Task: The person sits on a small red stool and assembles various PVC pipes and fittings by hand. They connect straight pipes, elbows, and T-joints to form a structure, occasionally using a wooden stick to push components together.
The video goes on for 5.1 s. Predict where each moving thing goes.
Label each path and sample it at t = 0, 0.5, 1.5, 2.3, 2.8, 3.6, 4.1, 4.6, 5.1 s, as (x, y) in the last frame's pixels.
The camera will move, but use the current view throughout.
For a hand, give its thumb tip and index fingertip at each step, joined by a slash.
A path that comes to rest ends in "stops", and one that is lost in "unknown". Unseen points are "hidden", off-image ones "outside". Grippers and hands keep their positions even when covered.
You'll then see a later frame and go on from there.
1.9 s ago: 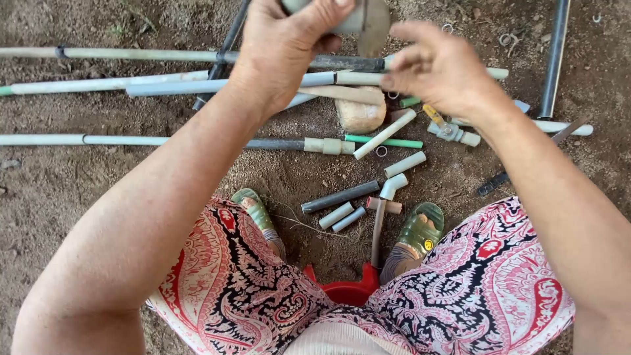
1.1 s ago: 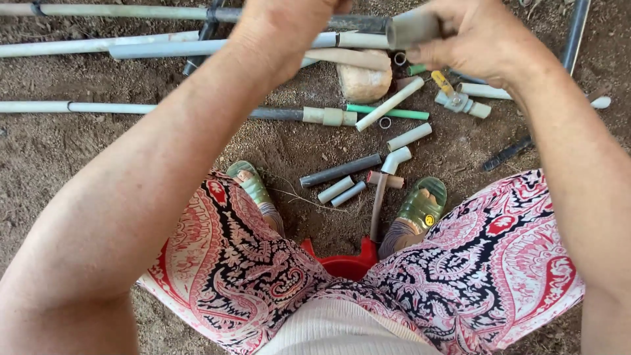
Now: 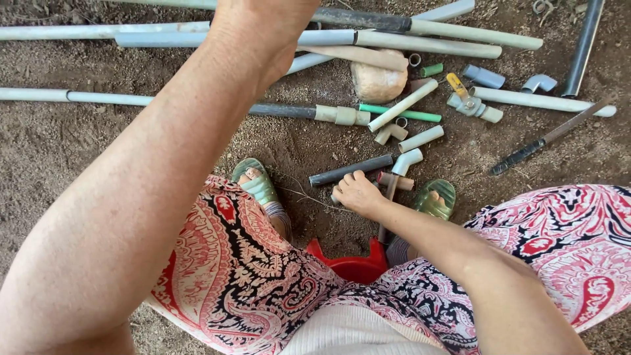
short wide grey pipe: (337, 196) (337, 180) hidden hidden hidden hidden outside outside hidden
short light blue pipe: hidden hidden (422, 2) (447, 161) stops
left hand: outside outside outside outside outside outside (421, 4)/outside outside outside
right hand: (347, 196)/(342, 189) (349, 185)/(340, 177) (447, 15)/outside (435, 50)/(438, 4) (438, 59)/(436, 20) (439, 57)/(444, 16) (436, 70)/(441, 42) (507, 92)/(513, 52) (449, 120)/(451, 125)

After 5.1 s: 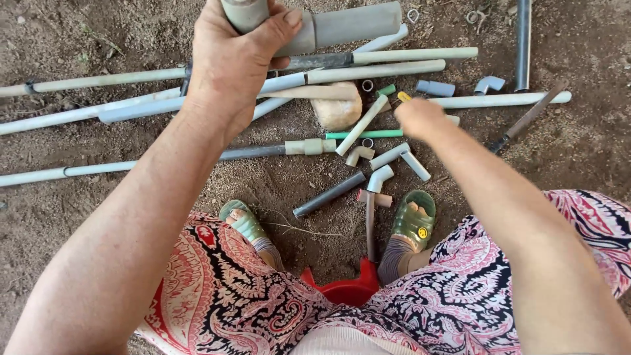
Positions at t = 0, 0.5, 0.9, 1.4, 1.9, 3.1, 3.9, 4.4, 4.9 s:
grey PVC pipe assembly with elbows: (246, 12) outside outside outside outside outside outside outside outside
beige PVC elbow: (359, 153) (353, 165) (416, 14) (424, 3) (422, 6) (381, 149) stops
short wide grey pipe: (357, 24) (341, 29) (334, 21) (334, 23) (344, 21) (320, 22) (294, 45) (293, 26) (284, 23)
blue PVC elbow: (488, 84) (488, 84) (488, 84) (488, 84) (488, 84) (488, 84) (479, 9) outside outside
left hand: (299, 18)/(274, 12) (288, 22)/(257, 9) (269, 13)/(246, 1) (269, 17)/(245, 3) (277, 18)/(254, 4) (261, 19)/(245, 13) (237, 47)/(223, 38) (227, 24)/(207, 14) (212, 19)/(191, 10)
right hand: (409, 129)/(411, 133) (362, 159)/(355, 154) (414, 50)/(406, 14) (417, 41)/outside (410, 40)/outside (494, 70)/(494, 72) (499, 52)/(514, 44) outside (388, 2)/outside

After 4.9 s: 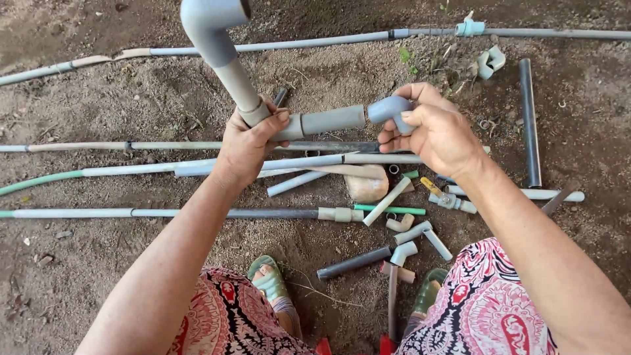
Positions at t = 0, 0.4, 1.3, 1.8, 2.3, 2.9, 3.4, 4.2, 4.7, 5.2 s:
grey PVC pipe assembly with elbows: (237, 84) (244, 79) (251, 76) (270, 80) (336, 115) (359, 141) (355, 145) (340, 138) (340, 144) (338, 146)
short wide grey pipe: (333, 120) (339, 119) (342, 125) (339, 157) (344, 210) (409, 225) (396, 203) (390, 185) (403, 185) (394, 191)
blue PVC elbow: (393, 109) (393, 111) (392, 118) (412, 98) (430, 90) (427, 98) (420, 115) (396, 100) (379, 116) (378, 120)
left hand: (287, 115)/(275, 109) (293, 112)/(280, 107) (297, 116)/(285, 110) (301, 125)/(293, 117) (326, 159)/(331, 147) (369, 192)/(360, 166) (362, 187)/(350, 165) (353, 175)/(350, 152) (356, 157)/(350, 131) (356, 157)/(351, 132)
right hand: (406, 115)/(396, 93) (402, 99)/(397, 97) (399, 104)/(390, 106) (408, 91)/(403, 93) (430, 87)/(423, 82) (421, 93)/(418, 84) (440, 83)/(401, 86) (395, 127)/(389, 96) (382, 134)/(379, 108) (379, 135)/(376, 108)

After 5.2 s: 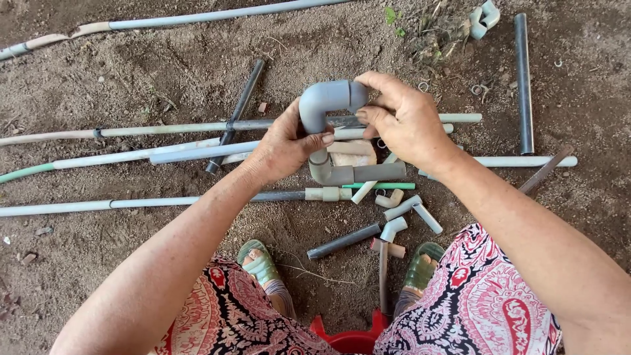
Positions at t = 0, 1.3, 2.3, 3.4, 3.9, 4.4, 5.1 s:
grey PVC pipe assembly with elbows: (315, 126) (320, 134) (296, 115) (285, 141) (279, 145) (273, 148) (295, 153)
short wide grey pipe: (380, 173) (379, 175) (364, 144) (351, 156) (339, 159) (327, 161) (337, 169)
blue PVC elbow: (358, 95) (369, 94) (319, 58) hidden hidden hidden (345, 110)
medium-length white pipe: (367, 187) (367, 187) (367, 187) (367, 187) (373, 177) (392, 103) (411, 53)
left hand: (336, 138)/(330, 110) (334, 148)/(332, 107) (310, 117)/(299, 96) (312, 107)/(297, 98) unknown
right hand: (359, 111)/(355, 80) (363, 115)/(370, 75) (376, 136)/(375, 103) (365, 131)/(362, 130) (364, 191)/(362, 185) (413, 105)/(412, 109) (391, 75)/(393, 54)

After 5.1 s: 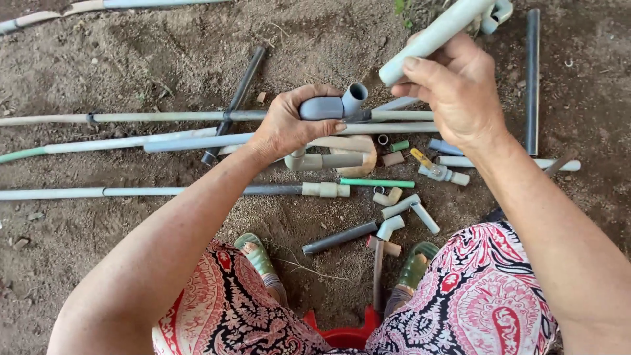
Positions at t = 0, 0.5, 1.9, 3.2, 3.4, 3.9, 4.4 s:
grey PVC pipe assembly with elbows: (301, 143) (304, 156) (330, 131) (300, 128) (299, 129) (302, 130) (313, 134)
short wide grey pipe: (343, 161) (349, 168) (343, 155) (316, 156) (317, 157) (317, 158) (331, 164)
short light blue pipe: (426, 218) (426, 218) (426, 218) (426, 218) (430, 221) (411, 108) (376, 84)
blue PVC elbow: (353, 101) (362, 108) (354, 122) (331, 110) (334, 109) (335, 109) (343, 117)
medium-length white pipe: (436, 35) (414, 44) (421, 53) (373, 171) (358, 183) stops
left hand: (341, 129)/(338, 99) (353, 135)/(350, 105) (358, 138)/(352, 109) (331, 128)/(330, 99) (332, 129)/(326, 104) (331, 129)/(334, 109) (346, 138)/(343, 112)
right hand: (403, 65)/(406, 45) (380, 87)/(386, 66) (365, 112)/(372, 93) (406, 191)/(414, 180) (412, 218)/(427, 212) (413, 107)/(421, 107) (385, 68)/(395, 69)

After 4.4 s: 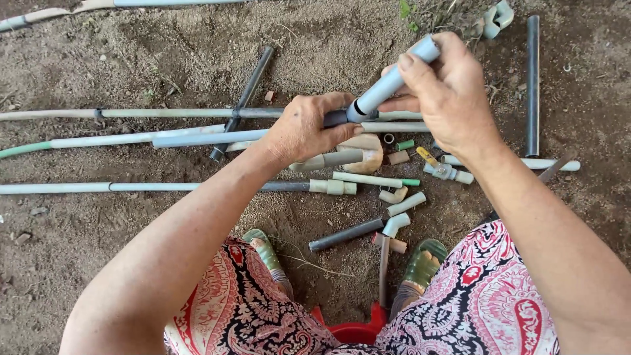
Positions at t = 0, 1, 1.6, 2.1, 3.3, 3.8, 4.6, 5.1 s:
grey PVC pipe assembly with elbows: (325, 128) (337, 129) (313, 144) (291, 157) (305, 167) (308, 173) (313, 150) (311, 162)
beige PVC elbow: (394, 196) (394, 196) (394, 196) hidden (430, 68) (425, 85) (395, 62) (378, 50)
short wide grey pipe: (343, 158) (339, 159) (339, 160) (340, 160) (333, 179) (332, 177) (362, 168) (360, 181)
short light blue pipe: (396, 76) (401, 106) (329, 110) (295, 111) (385, 112) (387, 123) (346, 72) (357, 101)
blue PVC elbow: (356, 111) (359, 120) hidden hidden (357, 137) (358, 142) (346, 101) (354, 123)
right hand: (404, 61)/(413, 62) (387, 88)/(406, 80) (390, 174)/(395, 183) (388, 200)/(395, 195) (416, 48)/(422, 57) (401, 69)/(411, 79) (349, 159)/(348, 115) (351, 125)/(352, 102)

